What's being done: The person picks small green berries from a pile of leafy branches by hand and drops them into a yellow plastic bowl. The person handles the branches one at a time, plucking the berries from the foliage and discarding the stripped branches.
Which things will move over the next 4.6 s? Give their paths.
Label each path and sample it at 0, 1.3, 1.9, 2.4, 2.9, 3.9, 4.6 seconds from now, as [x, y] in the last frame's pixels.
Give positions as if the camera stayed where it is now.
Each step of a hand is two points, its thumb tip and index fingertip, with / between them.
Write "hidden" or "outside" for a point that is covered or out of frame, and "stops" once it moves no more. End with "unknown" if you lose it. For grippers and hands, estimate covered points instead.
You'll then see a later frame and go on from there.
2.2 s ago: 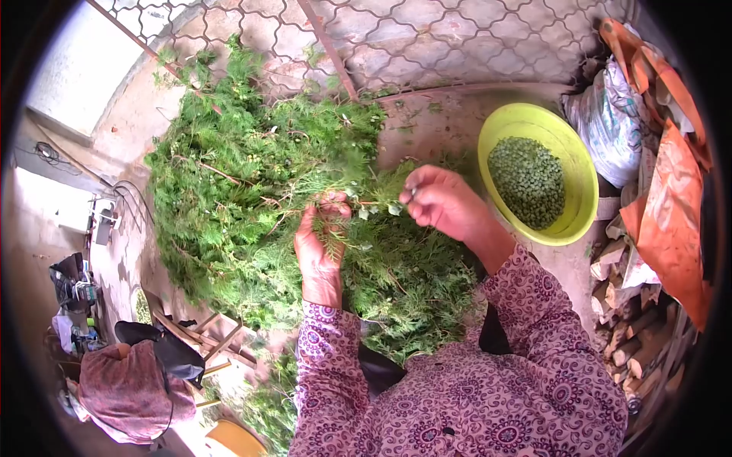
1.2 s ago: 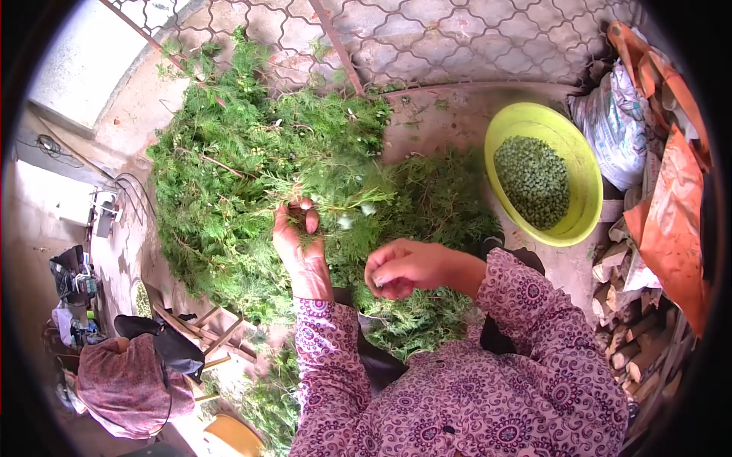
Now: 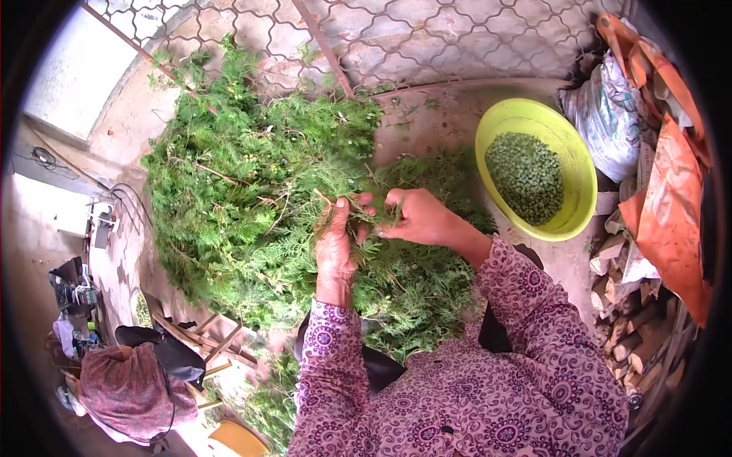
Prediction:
leafy green branch with berries: [361, 210] [363, 222] [366, 219] [369, 225] [351, 216] [367, 249] [439, 275]
left hand: [343, 198]/[357, 197] [392, 233]/[385, 218] [355, 220]/[355, 220] [363, 227]/[362, 222] [352, 214]/[347, 217] [344, 267]/[349, 257] [421, 280]/[423, 263]
right hand: [384, 231]/[392, 213] [389, 222]/[387, 224] [402, 188]/[405, 191] [392, 186]/[399, 198] [379, 213]/[380, 214] [524, 140]/[526, 127] [505, 248]/[494, 248]

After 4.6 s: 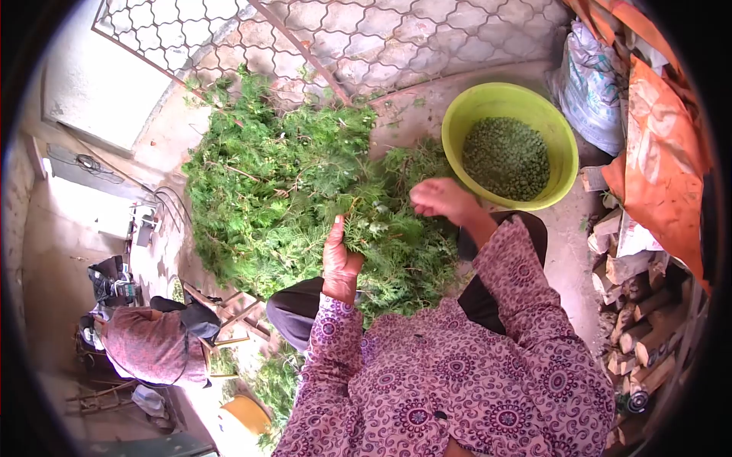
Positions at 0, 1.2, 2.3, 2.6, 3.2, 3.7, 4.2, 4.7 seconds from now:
left hand: [339, 217]/[350, 209] [365, 272]/[357, 265] [346, 247]/[354, 252] [357, 248]/[364, 255] [342, 245]/[354, 256] [357, 245]/[365, 255] [359, 244]/[360, 243] [372, 241]/[375, 239]
right hand: [415, 194]/[413, 198] [397, 209]/[395, 214] [388, 239]/[383, 227] [384, 245]/[376, 231] [389, 243]/[383, 238] [391, 222]/[391, 221] [383, 230]/[387, 238] [382, 238]/[388, 242]

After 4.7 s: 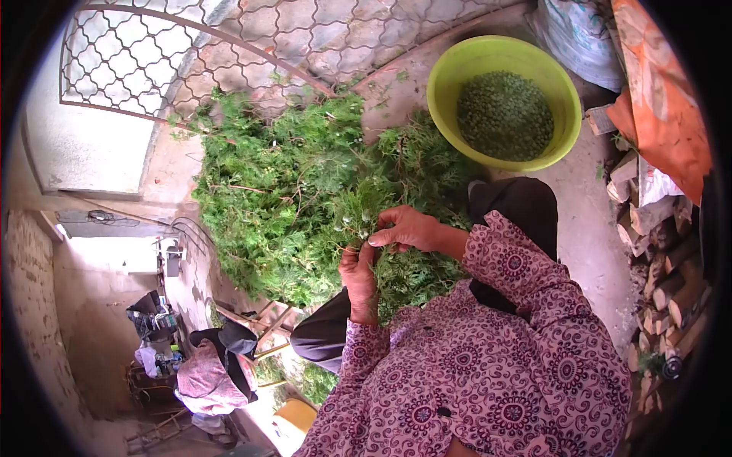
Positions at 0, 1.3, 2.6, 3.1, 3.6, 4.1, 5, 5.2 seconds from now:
leafy green branch with berries: [359, 219] [358, 225] [362, 225] [356, 229] [363, 228] [370, 234] [343, 229] [339, 231]
left hand: [367, 242]/[369, 241] [377, 248]/[377, 246] [362, 245]/[365, 246] [381, 249]/[378, 239] [389, 254]/[388, 243] [393, 259]/[393, 250] [332, 252]/[338, 257] [330, 251]/[337, 257]
right hand: [373, 239]/[382, 241] [377, 231]/[386, 227] [388, 231]/[390, 232] [383, 237]/[378, 228] [400, 205]/[406, 196] [394, 237]/[392, 227] [472, 79]/[481, 62] [480, 83]/[485, 75]

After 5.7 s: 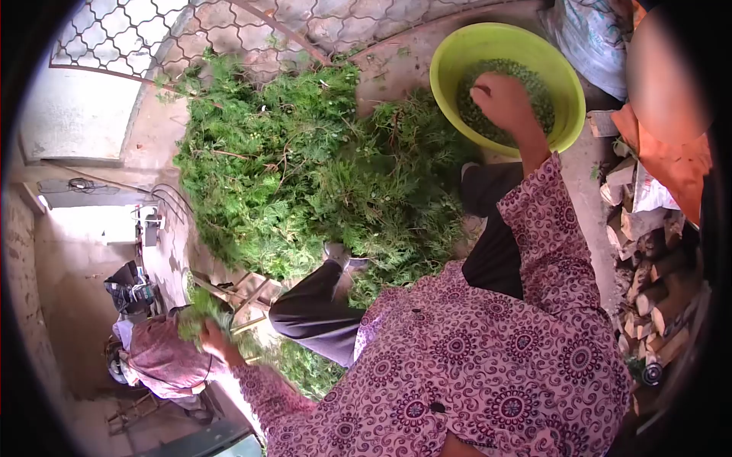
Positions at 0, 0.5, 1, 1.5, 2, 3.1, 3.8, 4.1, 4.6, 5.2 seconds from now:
leafy green branch with berries: [204, 314] [241, 340] hidden hidden hidden hidden hidden hidden hidden hidden
leafy green sprig: hidden hidden [389, 227] [393, 225] [349, 214] hidden hidden hidden hidden hidden
leafy green branch with berries: hidden hidden hidden hidden hidden hidden [354, 194] [364, 191] [355, 186] [338, 184]
left hand: [209, 320]/[211, 319] [248, 339]/[246, 343] [403, 260]/[400, 250] [395, 256]/[395, 248] [354, 231]/[356, 231] [258, 344]/[248, 340] [368, 220]/[366, 218] [369, 210]/[366, 209] [354, 212]/[357, 215] [321, 219]/[326, 214]
right hand: [474, 91]/[480, 89] [452, 102]/[459, 100] [453, 113]/[458, 106] [448, 115]/[453, 107] [433, 136]/[438, 129] [438, 141]/[443, 131] [437, 148]/[441, 138] [438, 141]/[442, 132] [433, 144]/[438, 136] [434, 146]/[437, 140]

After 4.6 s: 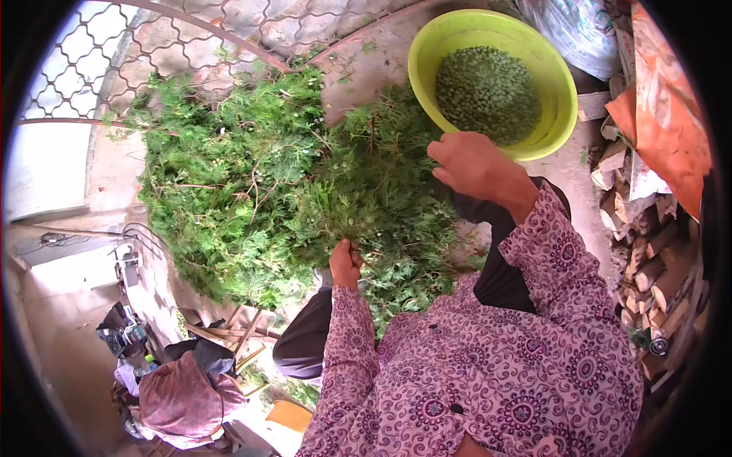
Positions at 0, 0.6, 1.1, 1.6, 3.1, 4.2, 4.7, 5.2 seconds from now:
leafy green branch with berries: [341, 211] [330, 225] [369, 234] [393, 242] [410, 218] [359, 236] [354, 231] [352, 237]
left hand: [344, 240]/[348, 242] [317, 268]/[321, 261] [356, 278]/[355, 268] [380, 275]/[380, 264] [402, 252]/[370, 219] [345, 249]/[347, 240] [364, 253]/[366, 244] [383, 244]/[366, 226]
right hand: [441, 172]/[446, 161] [440, 172]/[442, 163] [409, 175]/[405, 151] [386, 205]/[395, 184] [397, 174]/[395, 178] [393, 179]/[396, 188] [380, 232]/[380, 236] [383, 254]/[397, 235]

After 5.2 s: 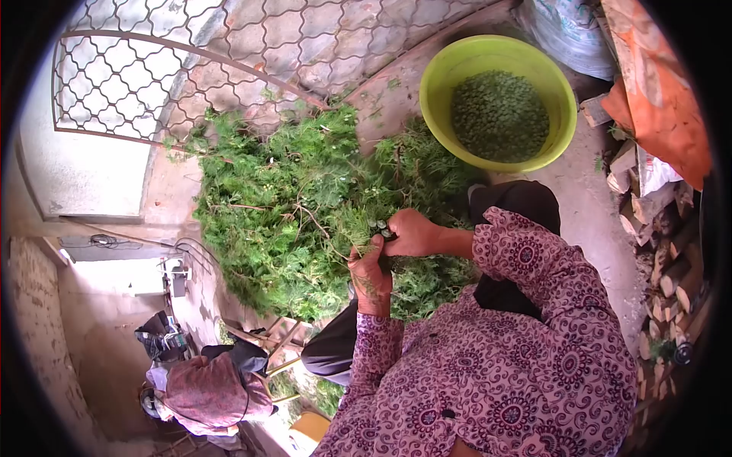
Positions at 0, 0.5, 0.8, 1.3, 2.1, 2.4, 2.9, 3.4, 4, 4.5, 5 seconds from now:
left hand: [380, 240]/[369, 227] [375, 249]/[366, 239] [384, 253]/[374, 240] [381, 275]/[375, 248] [371, 260]/[367, 250] [369, 268]/[363, 252] [378, 258]/[371, 250] [379, 269]/[368, 254] [362, 274]/[364, 260] [273, 406]/[264, 406] [342, 302]/[333, 291]
right hand: [383, 249]/[396, 237] [380, 226]/[386, 212] [383, 240]/[389, 231] [384, 245]/[403, 252] [383, 254]/[385, 241] [384, 234]/[384, 236] [380, 259]/[386, 249] [409, 148]/[408, 139] [435, 129]/[438, 108] [436, 138]/[439, 116] [425, 153]/[424, 130]

